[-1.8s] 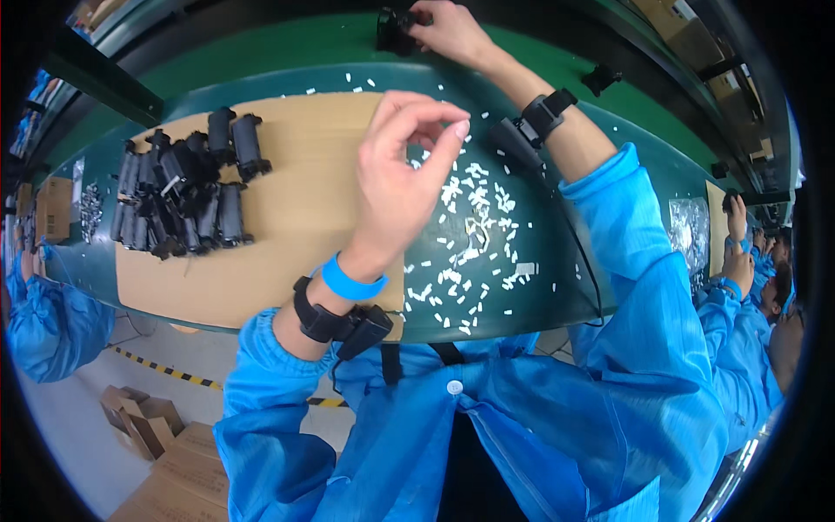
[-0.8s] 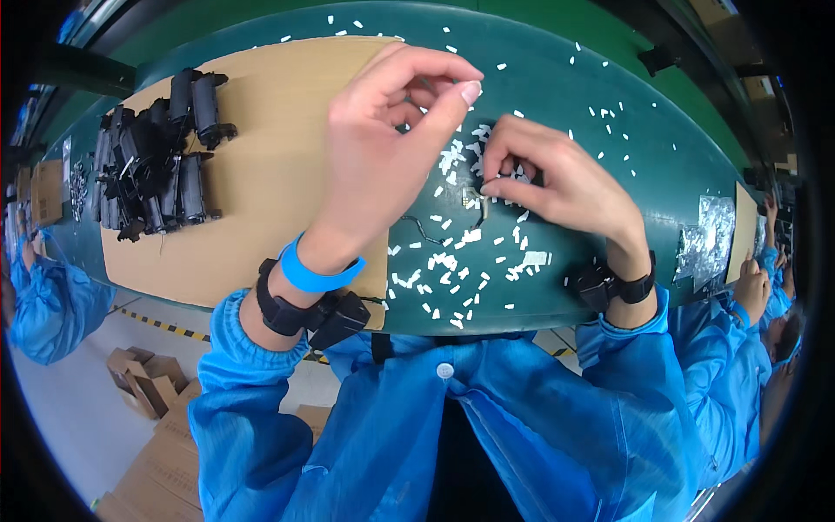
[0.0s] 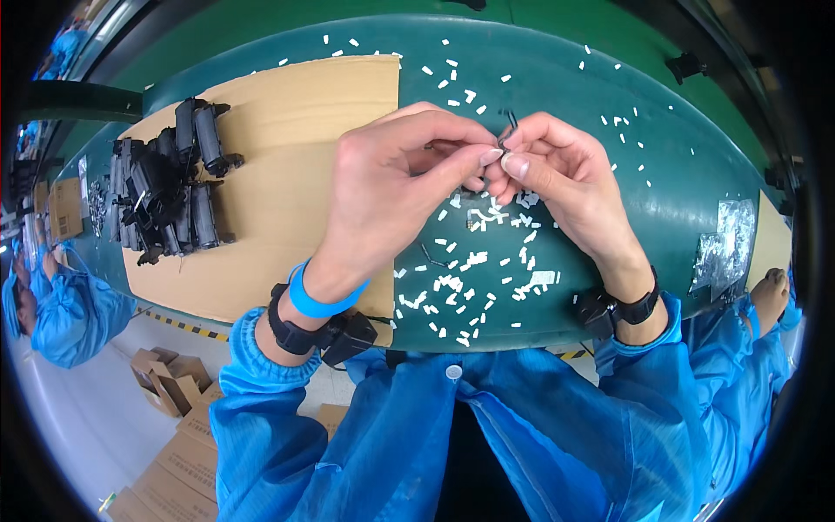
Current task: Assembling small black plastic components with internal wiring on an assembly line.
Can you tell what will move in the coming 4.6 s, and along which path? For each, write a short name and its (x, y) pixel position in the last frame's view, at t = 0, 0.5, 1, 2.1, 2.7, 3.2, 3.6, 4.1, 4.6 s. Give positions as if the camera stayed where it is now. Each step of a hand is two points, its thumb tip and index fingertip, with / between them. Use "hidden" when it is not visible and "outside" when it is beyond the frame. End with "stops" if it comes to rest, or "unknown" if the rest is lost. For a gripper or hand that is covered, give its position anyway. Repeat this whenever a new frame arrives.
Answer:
thin bent metal contact strip: (506, 133) (519, 113) (508, 124) (530, 111) (512, 153) (524, 163) (509, 169) (543, 166) (550, 181)
black plastic housing: (151, 180) (151, 180) (151, 180) (151, 180) (151, 180) (151, 180) (156, 176) (313, 112) (266, 104)
left hand: (481, 152)/(487, 137) (477, 164)/(486, 145) (478, 162)/(484, 142) (477, 152)/(492, 117) (486, 161)/(495, 139) (333, 170)/(309, 49) (177, 218)/(141, 143) (354, 204)/(270, 4) (299, 142)/(242, 66)
right hand: (514, 160)/(499, 150) (515, 162)/(514, 152) (507, 167)/(510, 157) (524, 155)/(517, 150) (518, 159)/(523, 149) (526, 159)/(532, 158) (517, 172)/(523, 169) (546, 177)/(551, 172) (558, 187)/(563, 181)

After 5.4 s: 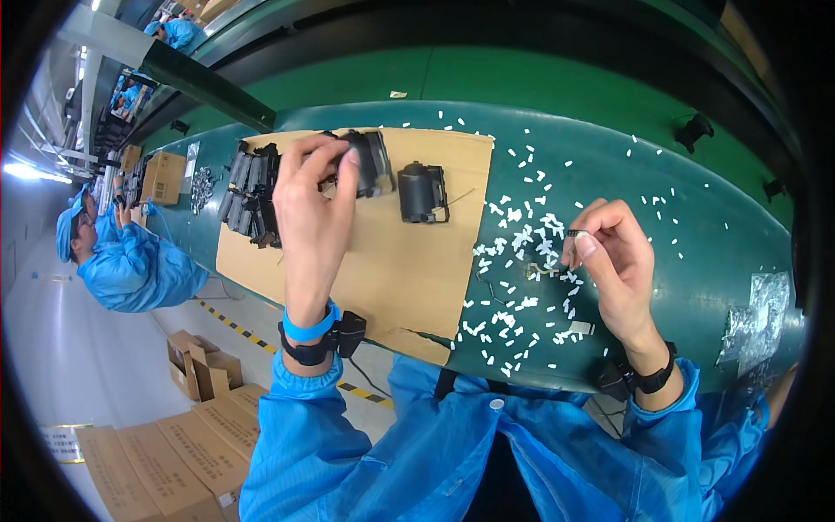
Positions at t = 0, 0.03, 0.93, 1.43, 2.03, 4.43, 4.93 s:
thin bent metal contact strip: (575, 235) (575, 235) (573, 260) (619, 219) (628, 205) hidden hidden
black plastic housing: (367, 163) (368, 159) (558, 206) (542, 173) (528, 168) (583, 169) (562, 179)
left hand: (362, 160)/(349, 150) (358, 157)/(348, 146) (539, 243)/(517, 129) (535, 236)/(505, 125) (521, 216)/(496, 106) (565, 175)/(565, 146) (552, 182)/(555, 150)
right hand: (580, 240)/(583, 237) (579, 242)/(583, 239) (574, 262)/(584, 252) (622, 224)/(625, 217) (631, 215)/(633, 206) unknown

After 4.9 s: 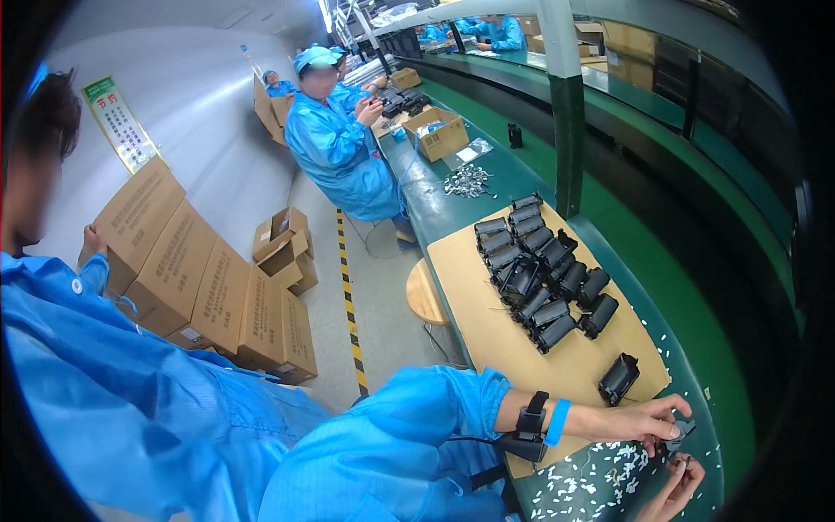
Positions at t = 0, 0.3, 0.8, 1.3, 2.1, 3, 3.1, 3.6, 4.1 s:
right hand: (683, 464)/(685, 462) (679, 459)/(684, 457) (672, 459)/(677, 458) (676, 460)/(679, 458) (674, 461)/(677, 458) (678, 460)/(683, 458) (679, 464)/(684, 462) (684, 454)/(687, 454) (697, 469)/(707, 456)

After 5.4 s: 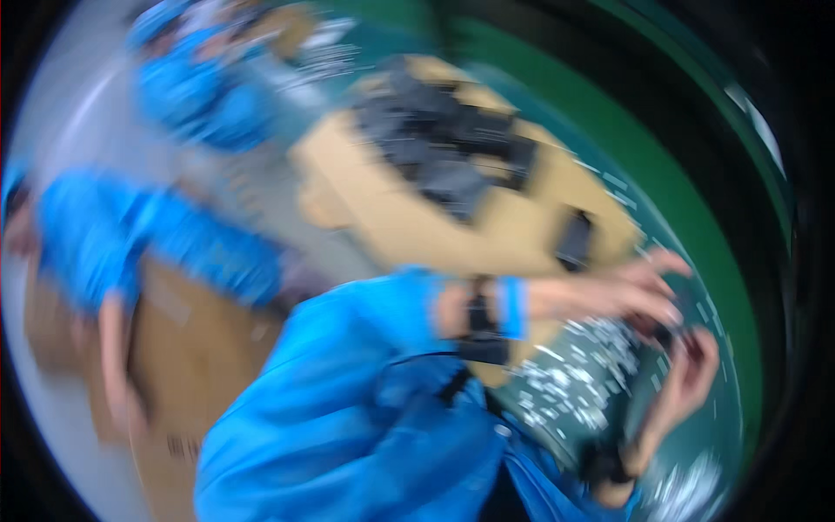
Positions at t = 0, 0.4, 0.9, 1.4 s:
thin bent metal contact strip: hidden (676, 349) (668, 340) (662, 332)
left hand: (668, 318)/(682, 274) (672, 302)/(677, 266) (667, 299)/(674, 268) (669, 283)/(679, 275)
right hand: (679, 346)/(692, 336) (670, 354)/(684, 350) (668, 349)/(681, 341) (663, 350)/(669, 333)

